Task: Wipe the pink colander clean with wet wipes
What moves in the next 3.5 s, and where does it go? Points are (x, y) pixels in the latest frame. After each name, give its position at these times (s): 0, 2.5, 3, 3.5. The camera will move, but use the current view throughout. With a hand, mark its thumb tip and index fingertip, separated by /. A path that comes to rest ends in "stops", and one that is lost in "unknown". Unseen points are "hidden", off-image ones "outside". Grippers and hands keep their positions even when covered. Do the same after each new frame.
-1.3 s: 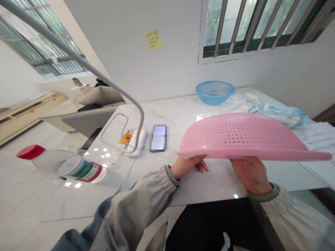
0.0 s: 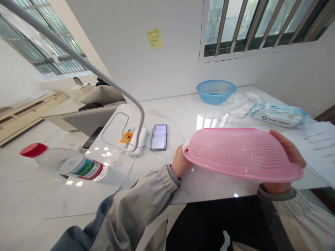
pink plastic colander: (240, 153) (242, 147) (242, 145) (243, 143)
left hand: (199, 151)/(197, 154) (193, 154)/(196, 161) stops

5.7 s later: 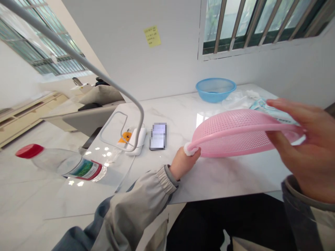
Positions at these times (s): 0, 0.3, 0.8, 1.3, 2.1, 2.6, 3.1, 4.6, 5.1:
pink plastic colander: (242, 133) (221, 139) (227, 136) (230, 133) (234, 129) (232, 128) (225, 126) (234, 128) (226, 126)
white wet wipe: (189, 149) (188, 149) (189, 145) (189, 145) (189, 143) (187, 141) (185, 142) (187, 144) (187, 141)
right hand: (265, 124)/(276, 101) (213, 128)/(205, 127) (220, 127)/(222, 123) (241, 101)/(239, 105) (247, 112)/(250, 101) (256, 123)/(256, 123) (249, 123)/(251, 119) (255, 115)/(259, 105) (251, 122)/(249, 120)

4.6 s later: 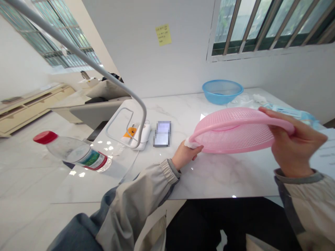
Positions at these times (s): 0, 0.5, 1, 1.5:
pink plastic colander: (238, 130) (231, 128) (236, 130) (232, 137)
white wet wipe: (191, 143) (191, 140) (191, 143) (186, 135)
left hand: (203, 146)/(194, 155) (203, 147)/(195, 155) (201, 145)/(197, 153) (196, 135)/(191, 132)
right hand: (261, 118)/(265, 109) (256, 126)/(254, 124) (251, 117)/(245, 104) (244, 115)/(225, 108)

